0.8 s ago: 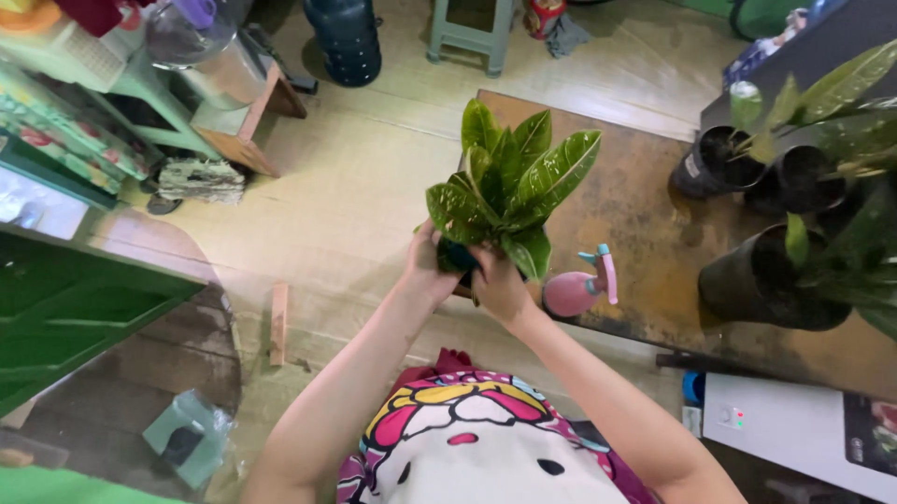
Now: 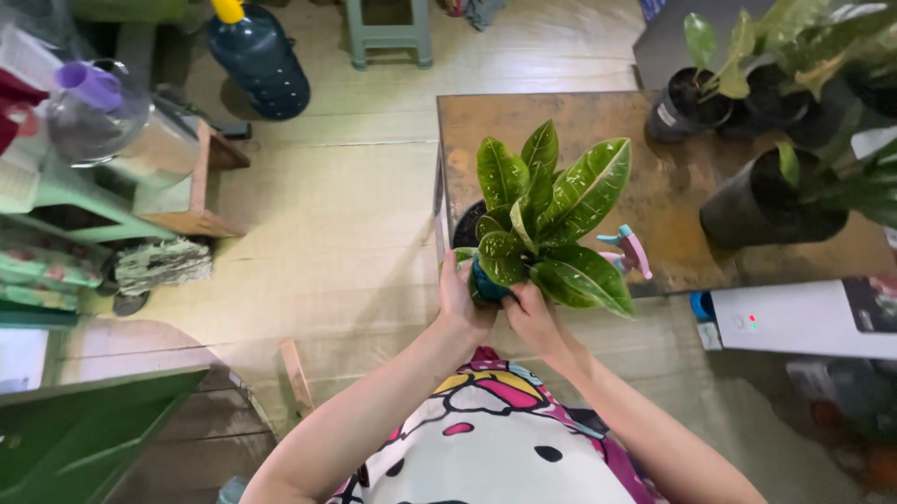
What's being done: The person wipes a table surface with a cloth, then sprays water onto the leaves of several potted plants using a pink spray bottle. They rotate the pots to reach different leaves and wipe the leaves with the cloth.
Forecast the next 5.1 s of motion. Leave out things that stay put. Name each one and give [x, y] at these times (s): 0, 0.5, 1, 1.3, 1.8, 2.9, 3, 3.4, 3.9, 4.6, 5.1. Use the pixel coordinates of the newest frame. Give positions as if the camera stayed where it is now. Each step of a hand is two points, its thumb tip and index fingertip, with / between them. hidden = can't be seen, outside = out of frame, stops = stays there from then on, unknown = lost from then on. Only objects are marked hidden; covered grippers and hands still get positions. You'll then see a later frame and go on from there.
blue cloth: [484, 283] [473, 290] [475, 287] [482, 292] [506, 309] [460, 270] [456, 269] [451, 274] [458, 268] [452, 281] [455, 285]
left hand: [448, 245]/[493, 246] [436, 244]/[483, 247] [436, 239]/[486, 239] [438, 242]/[486, 247] [460, 235]/[496, 241] [463, 275]/[474, 262] [466, 273]/[478, 257] [438, 225]/[472, 236] [429, 221]/[471, 244] [431, 221]/[468, 251] [434, 229]/[459, 254]
right hand: [500, 299]/[496, 296] [480, 307]/[471, 309] [477, 305]/[461, 286] [489, 302]/[472, 293] [519, 320]/[497, 297] [460, 293]/[463, 248] [458, 290]/[460, 246] [448, 298]/[453, 256] [459, 280]/[459, 251] [462, 294]/[454, 261] [466, 310]/[454, 267]

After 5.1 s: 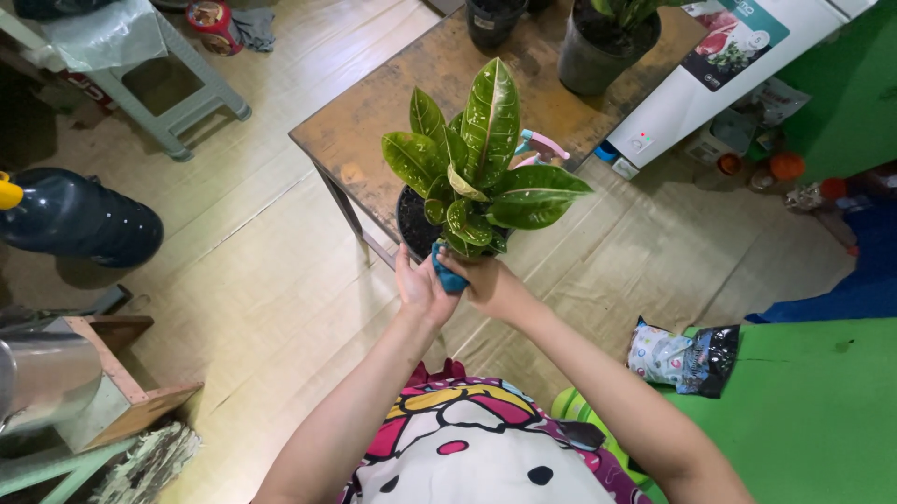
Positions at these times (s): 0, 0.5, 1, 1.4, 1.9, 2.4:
blue cloth: [448, 273] [499, 287] [508, 84] [494, 93] [481, 82] [475, 83]
left hand: [400, 243]/[436, 246] [396, 218]/[388, 207] [481, 46]/[481, 46] [493, 30]/[496, 52] [483, 19]/[489, 57] [474, 11]/[476, 42]
right hand: [471, 285]/[438, 260] [525, 291]/[480, 278] [530, 94]/[496, 55] [520, 85]/[496, 73] [498, 78]/[480, 66] [492, 74]/[470, 56]

